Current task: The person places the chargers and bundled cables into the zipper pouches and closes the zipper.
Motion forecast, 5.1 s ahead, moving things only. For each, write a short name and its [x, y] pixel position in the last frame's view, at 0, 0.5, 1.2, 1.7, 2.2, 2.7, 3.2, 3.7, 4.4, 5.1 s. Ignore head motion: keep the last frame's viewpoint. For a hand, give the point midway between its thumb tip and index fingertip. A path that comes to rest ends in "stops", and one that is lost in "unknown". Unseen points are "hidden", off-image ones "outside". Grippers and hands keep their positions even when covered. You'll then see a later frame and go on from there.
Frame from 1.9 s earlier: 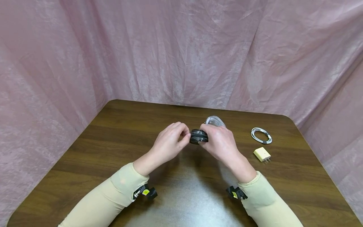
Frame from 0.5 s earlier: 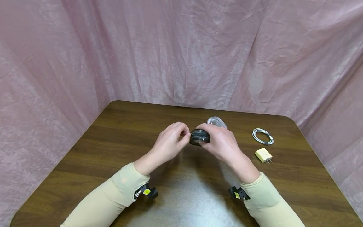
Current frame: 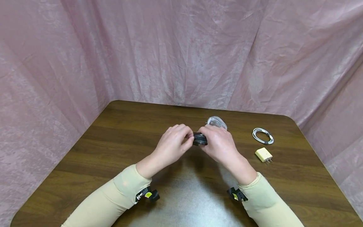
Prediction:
left hand: [189, 138] [188, 136] [186, 134] [184, 132] [182, 132] [183, 133] [187, 135] [189, 135] [187, 135] [184, 132]

